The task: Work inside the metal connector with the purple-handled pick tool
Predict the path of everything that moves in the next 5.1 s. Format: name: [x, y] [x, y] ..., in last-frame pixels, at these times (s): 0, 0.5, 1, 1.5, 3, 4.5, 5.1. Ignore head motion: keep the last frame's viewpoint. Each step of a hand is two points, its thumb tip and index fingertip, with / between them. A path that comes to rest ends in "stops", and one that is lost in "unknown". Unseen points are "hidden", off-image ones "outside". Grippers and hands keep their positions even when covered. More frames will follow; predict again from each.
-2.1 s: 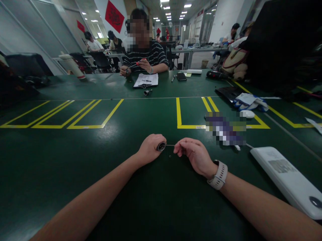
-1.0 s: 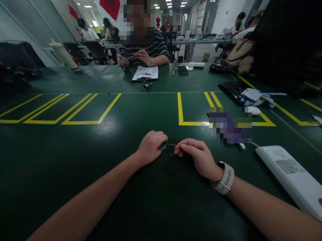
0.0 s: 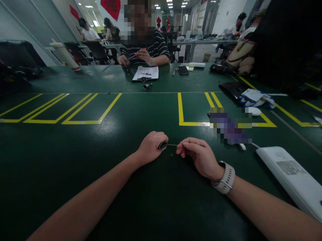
cylindrical metal connector: [163, 145] [164, 146] [163, 146] [163, 145] [167, 152] [163, 137] [163, 138]
purple-handled pick tool: [183, 146] [183, 146] [187, 147] [189, 147] [190, 138] [194, 148] [188, 150]
left hand: [163, 144]/[165, 146] [163, 143]/[165, 146] [163, 142]/[164, 146] [162, 143]/[165, 145] [176, 159]/[175, 153] [164, 143]/[166, 131] [164, 143]/[166, 131]
right hand: [183, 144]/[180, 148] [182, 145]/[179, 149] [184, 145]/[182, 151] [186, 146]/[183, 152] [184, 139]/[183, 134] [183, 143]/[184, 154] [182, 149]/[179, 153]

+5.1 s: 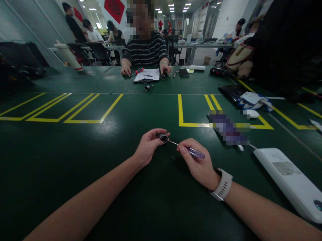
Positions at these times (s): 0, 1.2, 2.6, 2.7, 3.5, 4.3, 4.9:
cylindrical metal connector: [163, 138] [162, 139] [162, 145] [162, 147] [163, 157] [166, 162] [166, 161]
purple-handled pick tool: [187, 149] [179, 156] [196, 148] [195, 153] [198, 172] [197, 163] [195, 166]
left hand: [164, 142]/[166, 131] [164, 141]/[167, 133] [166, 148]/[168, 134] [165, 150]/[166, 136] [166, 163]/[166, 149] [170, 167]/[172, 154] [170, 165]/[173, 155]
right hand: [182, 148]/[178, 152] [174, 157]/[169, 156] [188, 145]/[186, 149] [188, 149]/[188, 153] [188, 171]/[187, 176] [190, 159]/[187, 167] [187, 163]/[185, 173]

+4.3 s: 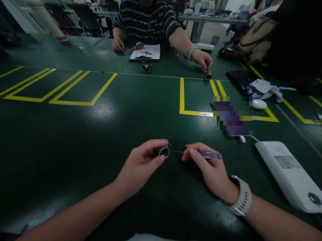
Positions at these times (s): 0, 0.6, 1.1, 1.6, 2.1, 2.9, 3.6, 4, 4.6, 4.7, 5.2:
purple-handled pick tool: [197, 154] [194, 157] [197, 156] [188, 178] [190, 186] [187, 190] [189, 190] [189, 190] [184, 194] [184, 193] [188, 196]
left hand: [167, 157]/[169, 144] [167, 155]/[171, 144] [166, 154]/[170, 142] [163, 151]/[164, 139] [165, 155]/[167, 143] [164, 155]/[171, 149] stops
right hand: [190, 150]/[186, 158] [186, 154]/[183, 163] [189, 152]/[185, 160] [181, 174]/[177, 177] [183, 183]/[175, 181] [179, 182]/[171, 181] [181, 185]/[171, 183] [181, 185]/[171, 183] [176, 183]/[169, 183] [176, 183]/[170, 183] [178, 186]/[170, 184]

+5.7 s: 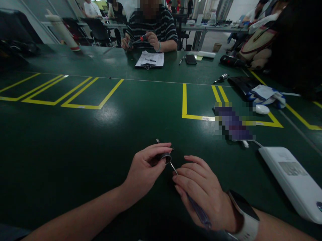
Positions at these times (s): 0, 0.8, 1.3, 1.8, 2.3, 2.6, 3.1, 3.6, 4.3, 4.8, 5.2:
cylindrical metal connector: [165, 158] [161, 147] [161, 148] [165, 153] [166, 155] [164, 156] [163, 149] [165, 131] [162, 137] [161, 134] [161, 133]
purple-handled pick tool: [189, 195] [196, 158] [200, 154] [199, 182] [190, 191] [189, 193] [201, 168] [197, 149] [185, 153] [186, 146] [186, 143]
left hand: [167, 159]/[173, 152] [164, 151]/[162, 138] [163, 149]/[163, 138] [166, 155]/[168, 144] [168, 157]/[168, 150] [167, 157]/[166, 152] [163, 154]/[170, 140] [177, 137]/[169, 128] [172, 135]/[165, 139] stops
right hand: [180, 187]/[173, 187] [189, 154]/[186, 162] [193, 149]/[187, 157] [190, 181]/[181, 180] [184, 182]/[173, 182] [181, 184]/[172, 186] [190, 166]/[186, 172] [187, 148]/[186, 148] [177, 154]/[172, 151] [180, 146]/[174, 143] [181, 143]/[175, 142]

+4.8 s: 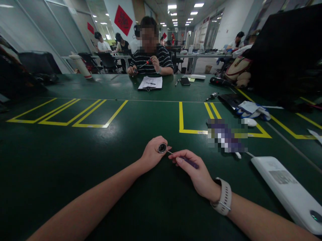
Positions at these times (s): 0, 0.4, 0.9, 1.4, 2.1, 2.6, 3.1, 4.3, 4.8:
cylindrical metal connector: [162, 148] [161, 148] [161, 149] [161, 149] [163, 151] [163, 152] [164, 151] [167, 154] [164, 150]
purple-handled pick tool: [183, 159] [183, 156] [182, 158] [182, 158] [184, 159] [184, 157] [184, 155] [189, 161] [190, 161]
left hand: [170, 147]/[165, 150] [171, 148]/[165, 151] [170, 148]/[165, 152] [170, 148]/[164, 152] [172, 150]/[166, 154] [172, 151]/[166, 154] [172, 151]/[166, 154] [167, 153]/[169, 156] [168, 150]/[167, 152]
right hand: [178, 158]/[173, 156] [178, 156]/[173, 155] [177, 157]/[172, 157] [179, 157]/[173, 158] [180, 157]/[175, 159] [180, 156]/[176, 158] [185, 152]/[183, 157] [184, 158]/[181, 164] [185, 157]/[183, 166]

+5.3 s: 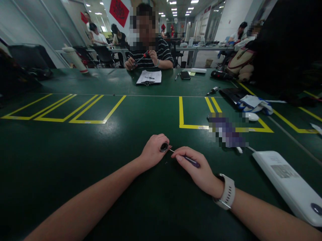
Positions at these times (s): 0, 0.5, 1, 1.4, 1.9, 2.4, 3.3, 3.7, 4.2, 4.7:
purple-handled pick tool: [185, 157] [184, 156] [185, 154] [184, 151] [184, 154] [184, 151] [186, 150] [189, 152] [190, 154] [185, 158]
right hand: [177, 157]/[171, 158] [178, 155]/[173, 157] [179, 152]/[174, 154] [182, 150]/[178, 153] [178, 154]/[174, 156] [182, 150]/[176, 153] [182, 149]/[177, 151] [185, 150]/[182, 155] [186, 153]/[185, 160] [178, 157]/[173, 160]

